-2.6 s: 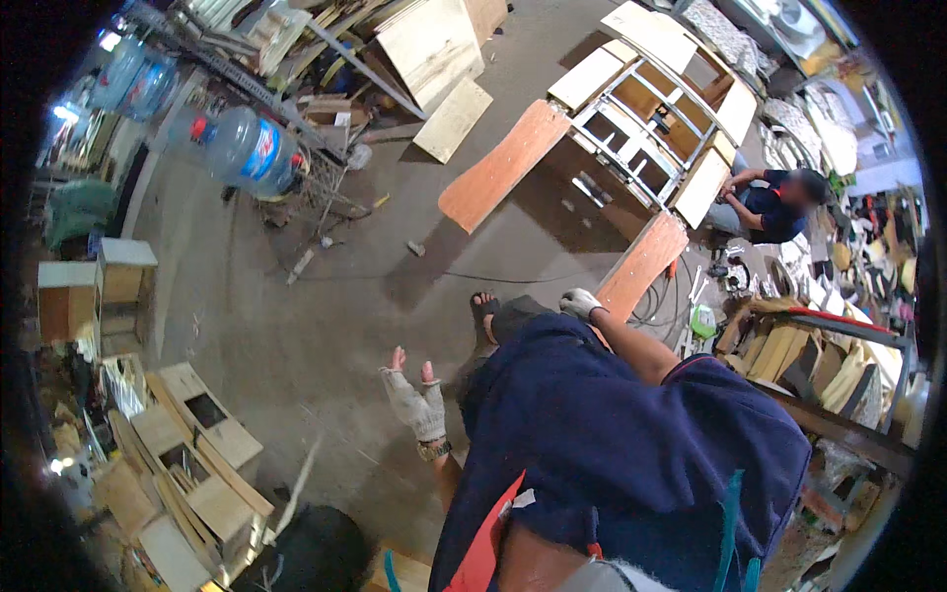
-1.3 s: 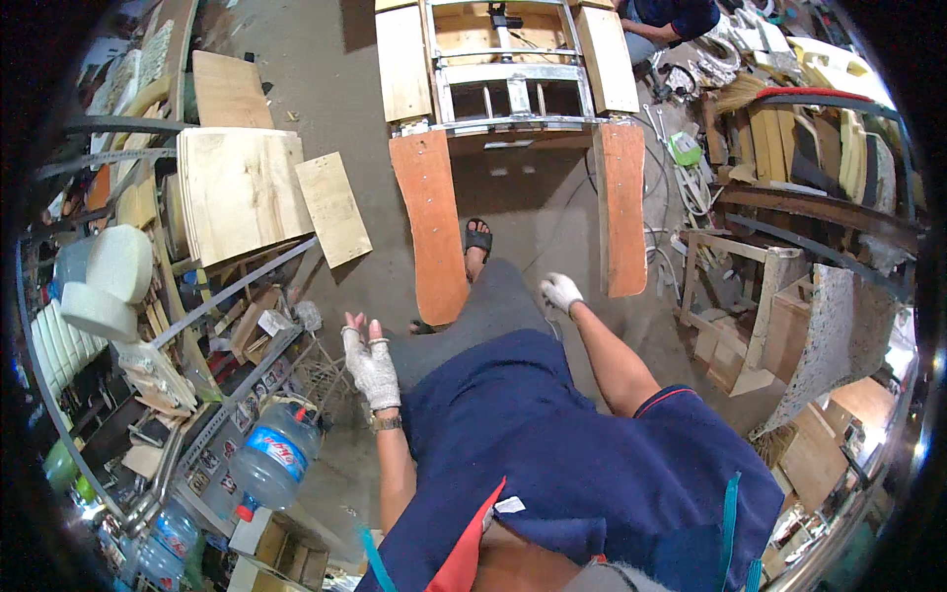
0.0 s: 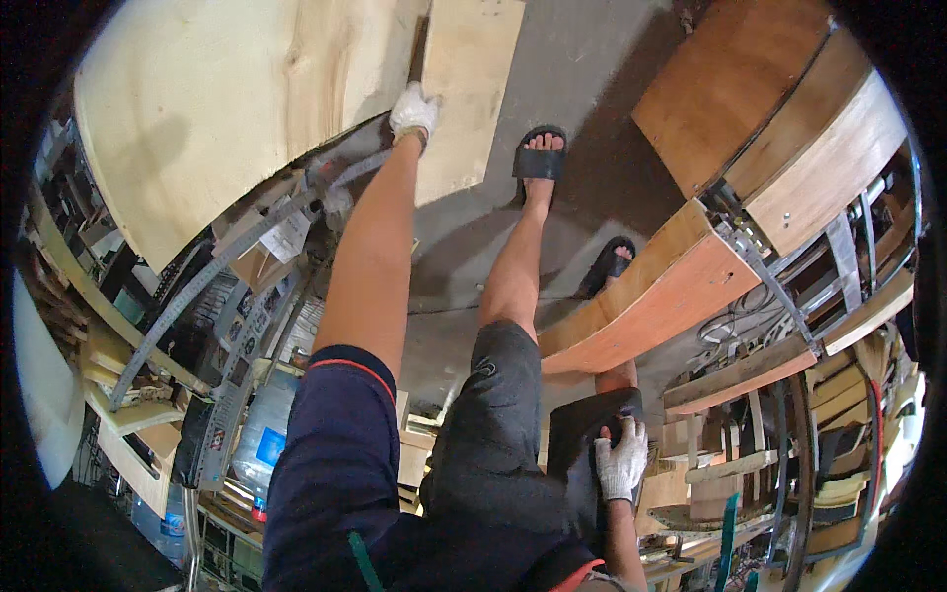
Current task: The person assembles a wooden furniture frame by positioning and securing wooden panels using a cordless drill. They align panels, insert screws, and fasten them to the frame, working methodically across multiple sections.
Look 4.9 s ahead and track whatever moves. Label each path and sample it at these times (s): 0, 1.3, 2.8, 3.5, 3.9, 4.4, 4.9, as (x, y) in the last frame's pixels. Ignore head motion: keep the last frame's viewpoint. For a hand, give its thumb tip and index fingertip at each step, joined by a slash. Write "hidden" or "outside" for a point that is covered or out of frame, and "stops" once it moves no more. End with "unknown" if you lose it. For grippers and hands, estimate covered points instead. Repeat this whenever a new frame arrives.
light rectangular plywood panel: (465, 92) (823, 287) (835, 308) (839, 314) (841, 320) (840, 312) (833, 299)
left hand: (442, 96)/(419, 90) (757, 283)/(740, 287) (829, 240)/(839, 205) (837, 249)/(837, 214) (837, 251)/(839, 219) (837, 249)/(839, 211) (838, 224)/(834, 202)
right hand: (604, 434)/(622, 419) (793, 344)/(789, 340) (783, 322)/(804, 315) (789, 323)/(796, 313) stops

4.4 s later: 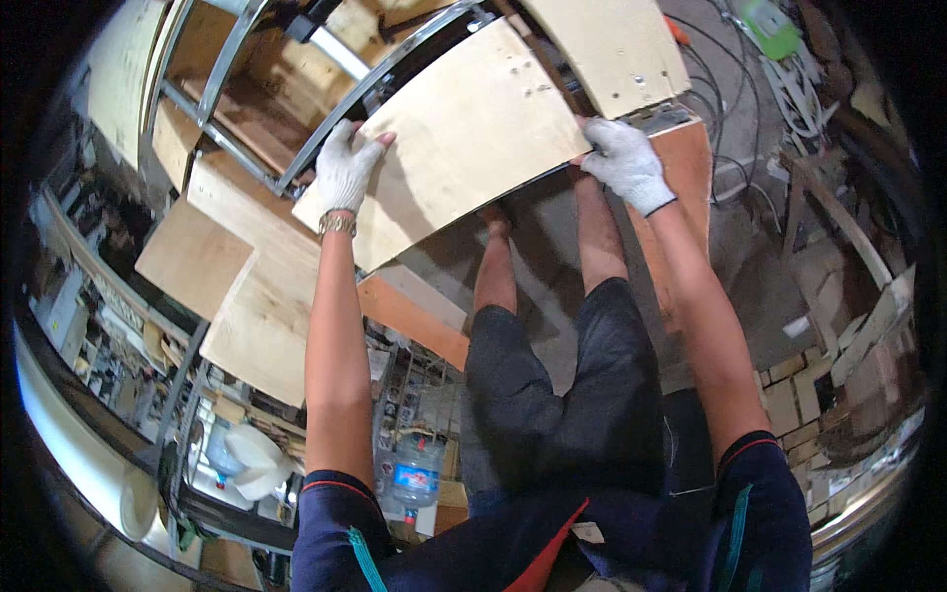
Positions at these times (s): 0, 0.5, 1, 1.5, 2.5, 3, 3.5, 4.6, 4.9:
light rectangular plywood panel: (448, 144) (444, 154) (482, 244) (501, 278) (445, 172) (448, 159) stops
left hand: (392, 135)/(360, 130) (365, 141)/(360, 131) (428, 290)/(413, 281) (452, 347)/(442, 335) (371, 175)/(351, 163) (362, 246)/(335, 250) (363, 254)/(343, 263) (376, 269)/(369, 250) (378, 270)/(370, 249)
right hand: (577, 159)/(583, 132) (592, 152)/(596, 123) (645, 212)/(657, 181) (667, 229)/(678, 207) (588, 161)/(602, 139) (589, 186)/(591, 127) (583, 178)/(582, 128) (623, 150)/(619, 109) (619, 143)/(618, 108)

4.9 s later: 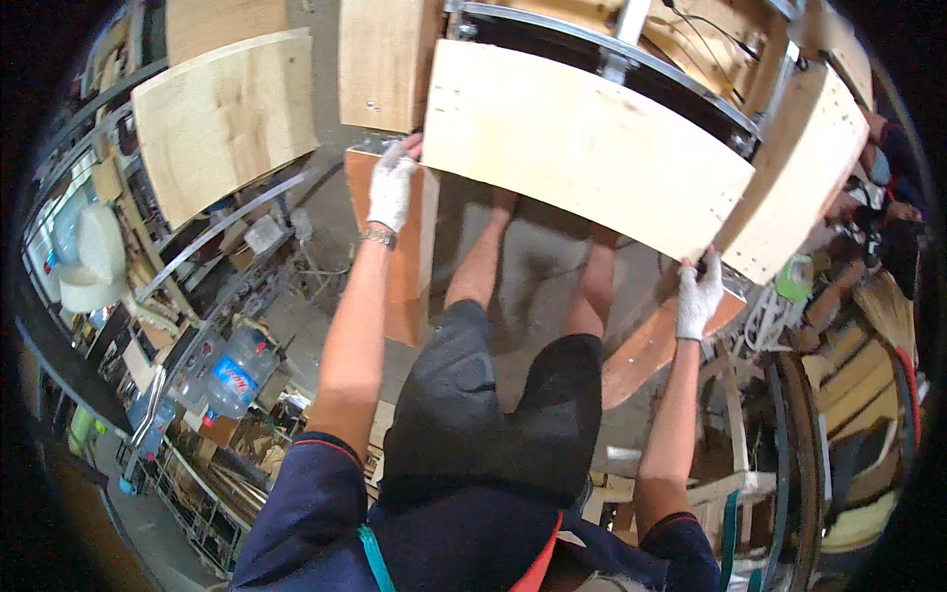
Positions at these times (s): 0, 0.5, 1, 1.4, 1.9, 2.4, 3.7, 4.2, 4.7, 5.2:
light rectangular plywood panel: (584, 145) (586, 148) (583, 150) (583, 150) (584, 148) (583, 149) (593, 207) (525, 143) (575, 161) (582, 148)
left hand: (412, 161)/(418, 136) (415, 162)/(417, 137) (409, 164)/(410, 137) (408, 160)/(408, 140) (410, 162)/(417, 139) (407, 163)/(414, 140) (669, 231)/(655, 189) (456, 179)/(465, 200) (488, 209)/(490, 215) (422, 183)/(402, 123)
right hand: (686, 262)/(705, 244) (680, 262)/(702, 244) (676, 262)/(699, 243) (679, 260)/(702, 244) (681, 260)/(703, 242) (683, 262)/(704, 244) (671, 324)/(690, 314) (677, 302)/(647, 278) (754, 203)/(753, 200) (655, 249)/(682, 244)

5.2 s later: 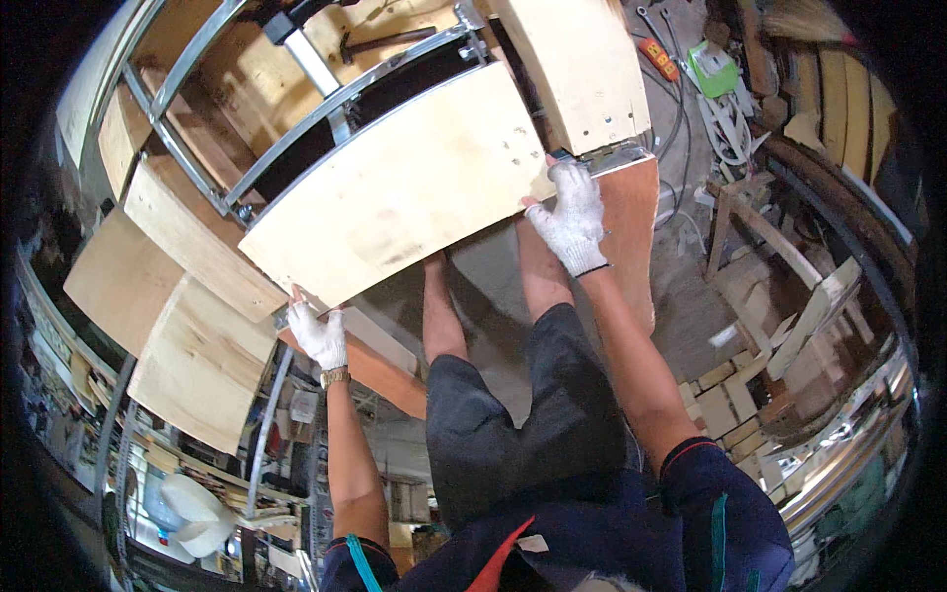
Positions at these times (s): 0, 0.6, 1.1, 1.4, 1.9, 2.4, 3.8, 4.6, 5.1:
light rectangular plywood panel: (402, 185) (407, 181) (390, 183) (398, 177) (409, 178) (410, 179) (416, 224) (391, 194) (409, 170)
left hand: (342, 307)/(290, 284) (318, 309)/(282, 279) (313, 311)/(275, 283) (312, 314)/(279, 282) (319, 309)/(289, 281) (327, 303)/(296, 274) (331, 282)/(308, 271) (321, 286)/(301, 266) (374, 270)/(323, 250)
right hand: (530, 199)/(548, 170) (538, 207)/(539, 180) (530, 205)/(535, 183) (534, 192)/(539, 175) (544, 187)/(553, 178) (547, 200)/(562, 169) (569, 168)/(580, 139) (560, 167)/(571, 153) (606, 151)/(615, 128)

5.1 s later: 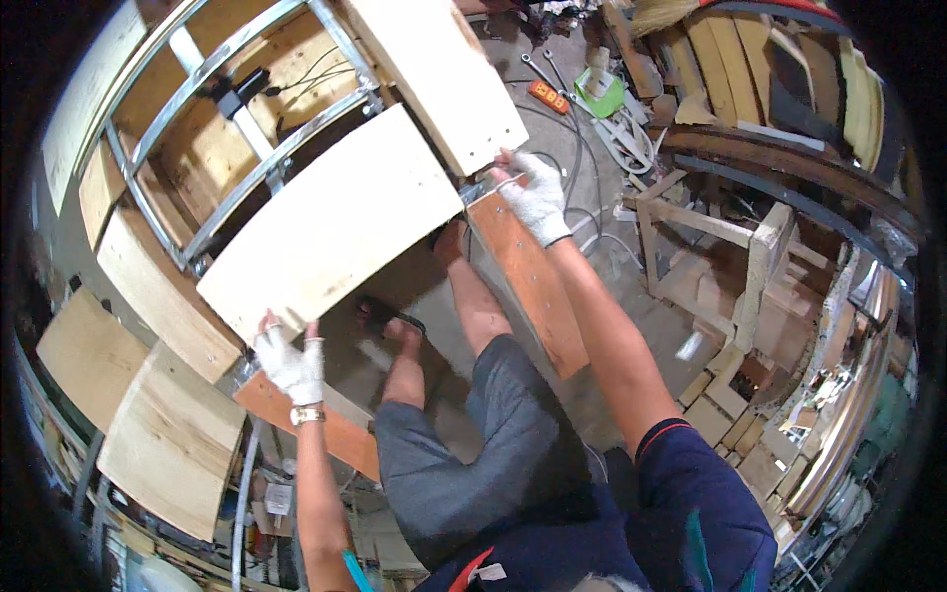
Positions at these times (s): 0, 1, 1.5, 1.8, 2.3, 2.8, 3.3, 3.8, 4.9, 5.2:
light rectangular plywood panel: (333, 225) (423, 150) stops
left hand: (313, 322)/(266, 304) (450, 84)/(421, 64) (444, 89)/(424, 61) (440, 83)/(423, 60) (441, 80)/(423, 59) (438, 84)/(418, 59) (431, 91)/(412, 65) (434, 92)/(418, 68) (437, 94)/(422, 73) (438, 91)/(426, 71)
right hand: (495, 172)/(499, 151) (449, 92)/(454, 87) (427, 94)/(424, 92) (441, 107)/(440, 99) (425, 103)/(427, 101) (501, 100)/(504, 102) (489, 71)/(481, 69) (463, 78)/(465, 75) (494, 56)/(497, 63) (506, 67)/(503, 73)

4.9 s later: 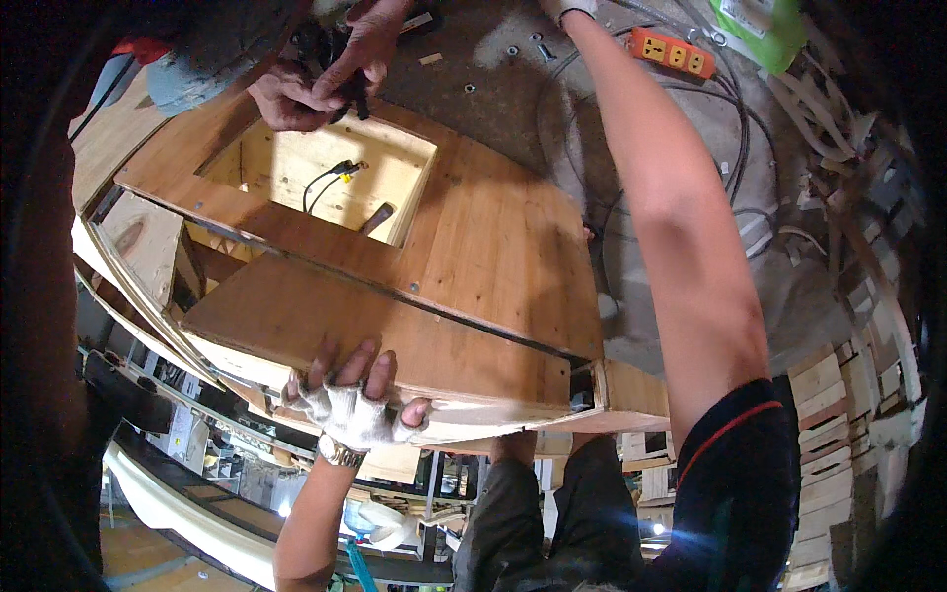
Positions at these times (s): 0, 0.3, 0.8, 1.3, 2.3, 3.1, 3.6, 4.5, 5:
black cordless drill: hidden hidden hidden hidden outside outside outside (617, 545) (567, 524)
left hand: (422, 397)/(388, 355) (420, 394)/(389, 354) (416, 399)/(381, 360) (432, 382)/(396, 343) (446, 350)/(410, 319) (450, 344)/(420, 312) (458, 347)/(427, 318) (427, 381)/(373, 354) (596, 521)/(600, 506)
right hand: outside outside outside (586, 112)/(574, 111) (441, 428)/(431, 419) outside outside (686, 540)/(684, 531) (660, 488)/(635, 482)

